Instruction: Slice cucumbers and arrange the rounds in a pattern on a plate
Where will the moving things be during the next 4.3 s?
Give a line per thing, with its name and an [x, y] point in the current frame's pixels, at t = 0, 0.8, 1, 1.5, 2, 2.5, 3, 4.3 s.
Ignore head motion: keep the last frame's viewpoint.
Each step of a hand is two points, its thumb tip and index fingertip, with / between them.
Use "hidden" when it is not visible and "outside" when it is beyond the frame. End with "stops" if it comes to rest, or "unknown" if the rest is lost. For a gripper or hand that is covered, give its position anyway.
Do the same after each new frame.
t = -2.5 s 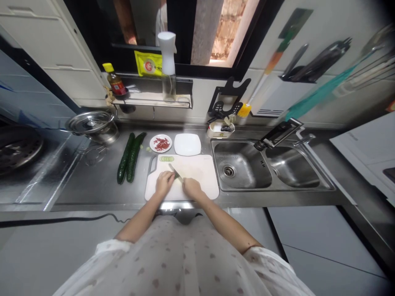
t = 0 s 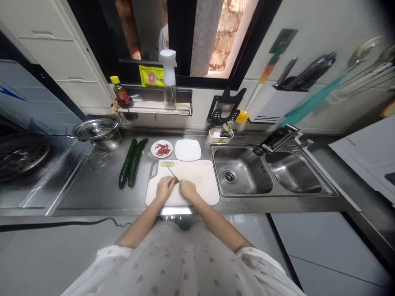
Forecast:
kitchen knife with black handle: [176, 178] [180, 183] [178, 180] [176, 178] [180, 182] [184, 188] [188, 192] [192, 185]
left hand: [174, 180]/[176, 180] [174, 180]/[176, 180] [174, 180]/[176, 180] [174, 180]/[176, 180] [174, 180]/[176, 180] [174, 180]/[176, 179] [174, 180]/[176, 180] [171, 173]/[172, 172]
right hand: [183, 184]/[181, 185] [188, 191]/[186, 191] [186, 187]/[184, 188] [183, 185]/[181, 185] [187, 189]/[185, 190] [192, 196]/[190, 196] [195, 200]/[194, 200] [200, 189]/[197, 182]

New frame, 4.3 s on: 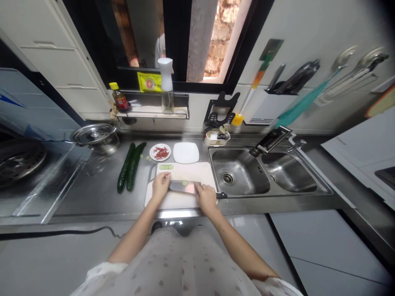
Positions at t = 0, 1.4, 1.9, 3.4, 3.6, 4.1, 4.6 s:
thin round cucumber slice: [185, 183] [172, 169] [174, 167] stops
left hand: [170, 175]/[171, 174] [171, 170]/[170, 170] [171, 165]/[172, 167] [165, 173]/[165, 171] [165, 177]/[165, 175] [168, 184]/[169, 181] [168, 184]/[170, 182]
right hand: [199, 191]/[196, 184] [205, 196]/[201, 187] [205, 197]/[202, 188] [203, 196]/[200, 187] [201, 196]/[198, 187] stops

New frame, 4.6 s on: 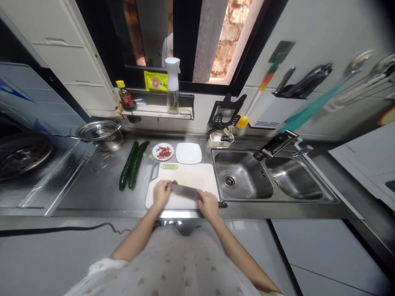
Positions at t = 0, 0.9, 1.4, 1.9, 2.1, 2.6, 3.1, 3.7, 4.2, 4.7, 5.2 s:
kitchen knife with black handle: [192, 193] [182, 182] [180, 182] stops
right hand: [201, 200]/[198, 190] [187, 188]/[186, 189] [185, 188]/[185, 189] [184, 187]/[183, 187] [183, 186]/[182, 186] [185, 190]/[184, 191] stops

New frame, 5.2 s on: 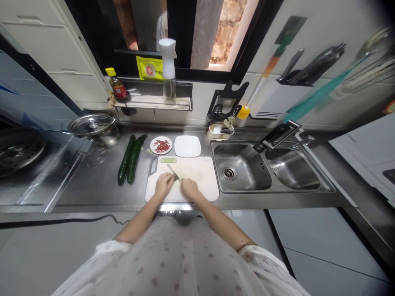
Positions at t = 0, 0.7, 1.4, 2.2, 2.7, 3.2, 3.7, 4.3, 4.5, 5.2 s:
kitchen knife with black handle: [177, 176] [178, 178] [176, 175] [179, 179] [175, 174] [178, 178] [182, 183] [187, 188] [190, 187] [192, 181]
left hand: [173, 178]/[176, 177] [174, 178]/[176, 177] [173, 178]/[176, 177] [173, 178]/[176, 177] [173, 178]/[175, 176] [173, 178]/[175, 177] [173, 178]/[175, 177] [173, 178]/[175, 176] [173, 178]/[175, 176] [164, 168]/[165, 166]
right hand: [184, 183]/[181, 184] [185, 185]/[183, 185] [183, 182]/[180, 183] [187, 187]/[185, 188] [183, 182]/[180, 182] [185, 185]/[183, 185] [190, 192]/[188, 192] [195, 196]/[193, 197] [198, 196]/[197, 196] [201, 187]/[199, 180]

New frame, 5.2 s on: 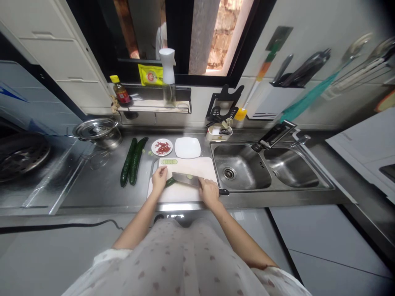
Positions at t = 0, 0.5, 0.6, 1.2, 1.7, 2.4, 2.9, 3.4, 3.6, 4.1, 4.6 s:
kitchen knife with black handle: [193, 181] [194, 182] [194, 183] [199, 186] [201, 186] [200, 184] [199, 184] [195, 180] [191, 172] [187, 176] [183, 178]
thin round cucumber slice: [189, 177] [187, 177] [187, 178] [180, 170] [178, 162] stops
left hand: [166, 169]/[166, 167] [189, 178]/[188, 176] [189, 179]/[188, 177] [178, 169]/[178, 169] [174, 162]/[176, 160] [175, 160]/[176, 159] [175, 159]/[175, 161] [170, 166]/[170, 165] [171, 172]/[171, 171] [172, 175]/[173, 175] [176, 180]/[178, 179]
right hand: [201, 187]/[199, 179] [200, 186]/[198, 179] [201, 187]/[198, 179] [207, 191]/[205, 183] [209, 192]/[206, 184] [208, 191]/[206, 183] [208, 190]/[206, 182] [203, 185]/[200, 181] [198, 180]/[196, 181] [191, 181]/[192, 184] [187, 182]/[187, 185]

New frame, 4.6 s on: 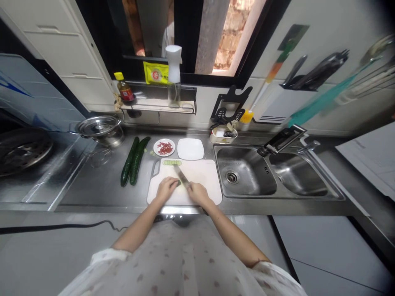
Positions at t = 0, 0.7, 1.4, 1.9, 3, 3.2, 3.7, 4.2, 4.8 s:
right hand: [189, 185]/[189, 188] [187, 185]/[187, 187] [189, 189]/[187, 189] [192, 194]/[190, 195] [189, 191]/[187, 191] stops

